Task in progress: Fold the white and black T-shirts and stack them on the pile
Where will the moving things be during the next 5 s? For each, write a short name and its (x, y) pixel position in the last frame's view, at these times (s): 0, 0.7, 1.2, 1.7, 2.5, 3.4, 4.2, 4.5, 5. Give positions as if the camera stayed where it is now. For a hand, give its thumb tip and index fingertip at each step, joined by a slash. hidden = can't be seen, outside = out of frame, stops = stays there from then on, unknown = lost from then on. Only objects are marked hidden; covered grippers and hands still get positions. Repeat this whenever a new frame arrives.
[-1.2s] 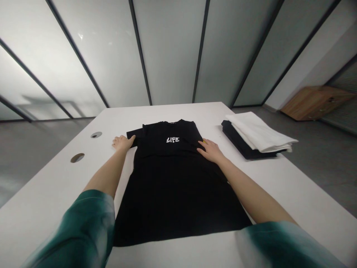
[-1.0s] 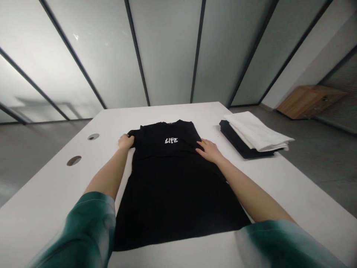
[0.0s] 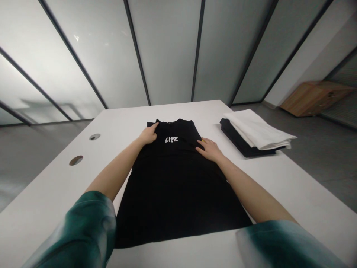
black T-shirt with white and yellow print: (178, 177) (180, 178) (180, 178) (178, 175) (178, 175) (178, 175) (175, 142) stops
left hand: (154, 136)/(158, 123) (162, 145)/(158, 138) (162, 145)/(158, 138) (149, 140)/(147, 136) (138, 151)/(138, 149) (141, 193)/(147, 180) (146, 147)/(140, 140) (143, 151)/(141, 153) (138, 157)/(131, 160)
right hand: (196, 148)/(197, 141) (196, 146)/(198, 135) (191, 152)/(192, 143) (202, 141)/(205, 134) (210, 150)/(210, 148) (226, 200)/(222, 198) (200, 139)/(203, 132) (207, 149)/(213, 152) (215, 145)/(215, 147)

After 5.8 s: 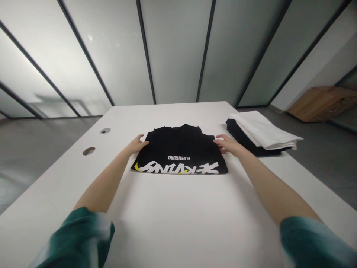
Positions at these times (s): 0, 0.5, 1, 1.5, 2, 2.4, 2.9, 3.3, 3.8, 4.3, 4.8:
black T-shirt with white and yellow print: (180, 151) (179, 151) (178, 146) stops
left hand: (148, 142)/(143, 136) (145, 130)/(144, 134) (149, 135)/(144, 132) (142, 153)/(138, 161) (139, 153)/(136, 154) (138, 158)/(136, 157) (148, 162)/(147, 151) (153, 166)/(153, 156) (161, 155)/(158, 146) (168, 140)/(163, 134) (159, 137)/(155, 129)
right hand: (213, 141)/(214, 139) (211, 129)/(210, 134) (197, 132)/(199, 128) (212, 153)/(216, 156) (217, 150)/(218, 151) (220, 153)/(220, 151) (209, 160)/(206, 149) (204, 165)/(203, 154) (199, 155)/(199, 148) (184, 140)/(187, 134) (207, 140)/(207, 136)

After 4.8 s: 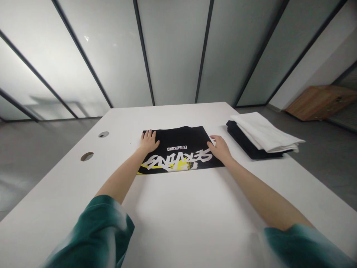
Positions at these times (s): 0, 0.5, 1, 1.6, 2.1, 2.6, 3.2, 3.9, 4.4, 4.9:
black T-shirt with white and yellow print: (178, 150) (178, 150) (179, 149) (180, 150) (189, 148) (191, 111) (184, 149) stops
left hand: (159, 140)/(155, 131) (179, 133)/(175, 128) (179, 134)/(175, 131) (178, 131)/(176, 130) (168, 119)/(167, 117) (161, 104)/(161, 100) (159, 148)/(158, 149) (159, 151)/(160, 145) (164, 154)/(165, 149) (165, 154)/(165, 149)
right hand: (208, 142)/(208, 138) (192, 175)/(193, 174) (182, 163)/(181, 167) (179, 162)/(180, 163) (224, 142)/(228, 144) (229, 110)/(231, 116) (210, 149)/(210, 146) (210, 151)/(208, 147) (205, 154)/(204, 149) (205, 154)/(204, 149)

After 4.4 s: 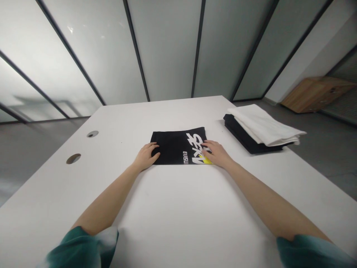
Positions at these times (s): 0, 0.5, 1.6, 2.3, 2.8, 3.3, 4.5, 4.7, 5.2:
black T-shirt with white and yellow print: (180, 147) (180, 147) (180, 147) (181, 146) (167, 145) (162, 148) (168, 143) stops
left hand: (159, 153)/(160, 147) (159, 153)/(160, 147) (159, 153)/(160, 147) (157, 146)/(158, 143) (150, 141)/(156, 141) (144, 142)/(149, 141) (164, 149)/(167, 148) (163, 150)/(165, 150) (168, 164)/(167, 163)
right hand: (202, 151)/(200, 145) (202, 150)/(201, 145) (205, 147)/(207, 143) (206, 141)/(205, 137) (177, 128)/(176, 121) (154, 137)/(153, 135) (183, 147)/(185, 144) (187, 148)/(182, 144) (184, 151)/(180, 152)

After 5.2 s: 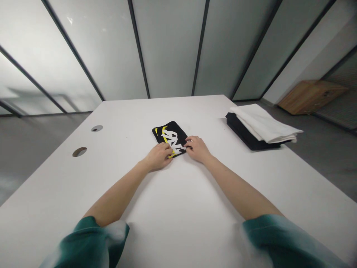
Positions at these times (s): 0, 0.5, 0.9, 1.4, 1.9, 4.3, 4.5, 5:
black T-shirt with white and yellow print: (171, 138) (180, 136) (182, 138) (182, 139) (185, 140) (268, 117) stops
left hand: (172, 159)/(172, 158) (162, 146)/(164, 143) (174, 156)/(177, 147) (174, 155)/(176, 147) (162, 141)/(162, 137) (158, 139)/(159, 139) (159, 141)/(159, 137) (170, 148)/(162, 138)
right hand: (188, 147)/(184, 148) (182, 149)/(181, 150) (187, 144)/(189, 136) (197, 139)/(200, 138) (199, 133)/(197, 135) (294, 128)/(303, 123) (265, 122)/(268, 116) (194, 149)/(198, 137)

